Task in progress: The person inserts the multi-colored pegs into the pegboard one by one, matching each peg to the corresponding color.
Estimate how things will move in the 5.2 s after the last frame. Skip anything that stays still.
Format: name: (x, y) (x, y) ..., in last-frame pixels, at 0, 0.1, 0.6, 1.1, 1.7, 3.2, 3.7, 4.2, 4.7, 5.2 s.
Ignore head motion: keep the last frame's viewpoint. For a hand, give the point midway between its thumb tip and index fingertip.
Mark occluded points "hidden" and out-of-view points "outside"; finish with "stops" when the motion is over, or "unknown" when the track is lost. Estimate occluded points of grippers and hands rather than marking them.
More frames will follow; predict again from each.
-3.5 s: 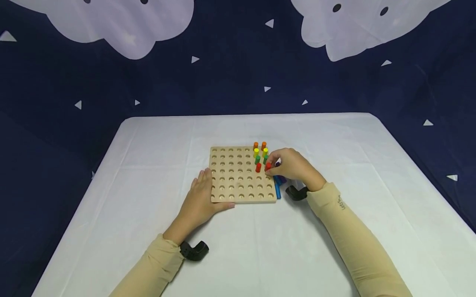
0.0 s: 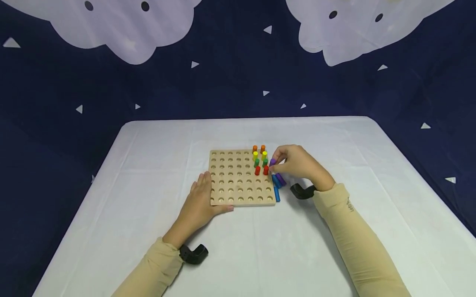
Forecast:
purple peg: (273, 163) (271, 164) (261, 173) (259, 177) stops
purple peg: (281, 180) (281, 180) hidden hidden hidden (280, 170) (279, 169) (278, 164) (276, 165) (271, 172)
right hand: (273, 168) (272, 169) (263, 177) (260, 181) (259, 183) (282, 176) (281, 174) (279, 169) (276, 171) (273, 177)

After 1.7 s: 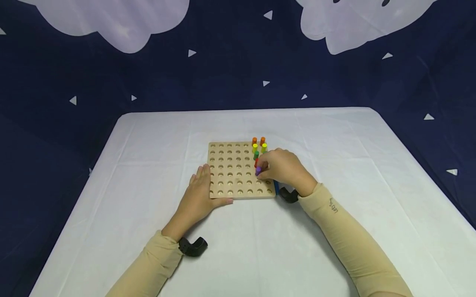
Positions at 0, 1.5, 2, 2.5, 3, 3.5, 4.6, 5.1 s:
purple peg: hidden (280, 163) (279, 162) (278, 158) (276, 158) (271, 166) (269, 170) (268, 171)
right hand: (258, 177) (282, 169) (281, 167) (279, 162) (276, 164) (273, 171) (269, 175) (277, 171)

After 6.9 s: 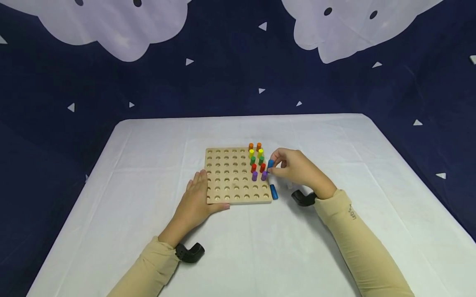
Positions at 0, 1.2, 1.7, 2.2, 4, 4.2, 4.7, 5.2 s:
blue peg: (270, 165) (256, 182) stops
blue peg: (274, 192) (274, 192) (274, 192) (274, 192) (279, 168) stops
right hand: (271, 169) (257, 185) (257, 186) (262, 179) (280, 171) stops

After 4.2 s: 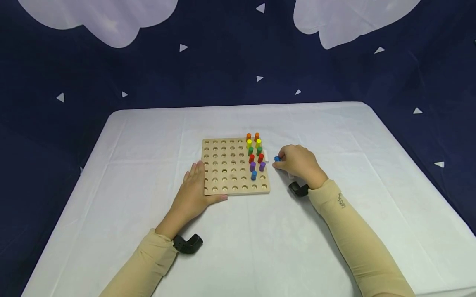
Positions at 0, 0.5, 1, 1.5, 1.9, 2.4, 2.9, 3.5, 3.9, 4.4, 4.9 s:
blue peg: (277, 159) (276, 159) (275, 161) (274, 160) (265, 172) stops
white peg: hidden (290, 174) (290, 174) (290, 174) (290, 174) (290, 174) (290, 174) (289, 171) (288, 172) (288, 172) (275, 169)
right hand: (278, 163) (277, 164) (276, 165) (276, 163) (266, 174) (266, 177) (283, 167) (291, 174) (290, 174) (287, 175) (275, 174)

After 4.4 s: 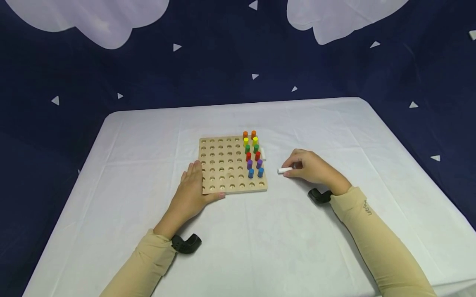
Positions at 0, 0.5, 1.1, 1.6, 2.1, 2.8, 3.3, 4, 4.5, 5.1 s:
white peg: (285, 170) (272, 167) (254, 180) stops
right hand: (284, 172) (272, 172) (255, 185) (252, 188) (260, 178) (264, 157) (264, 156) (271, 155) (269, 156) (270, 163)

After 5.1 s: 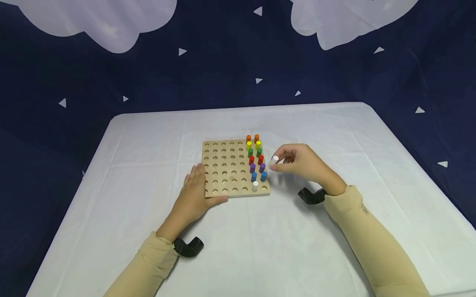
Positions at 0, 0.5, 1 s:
white peg: (274, 162) (265, 183) (265, 185)
right hand: (274, 166) (267, 188) (267, 190)

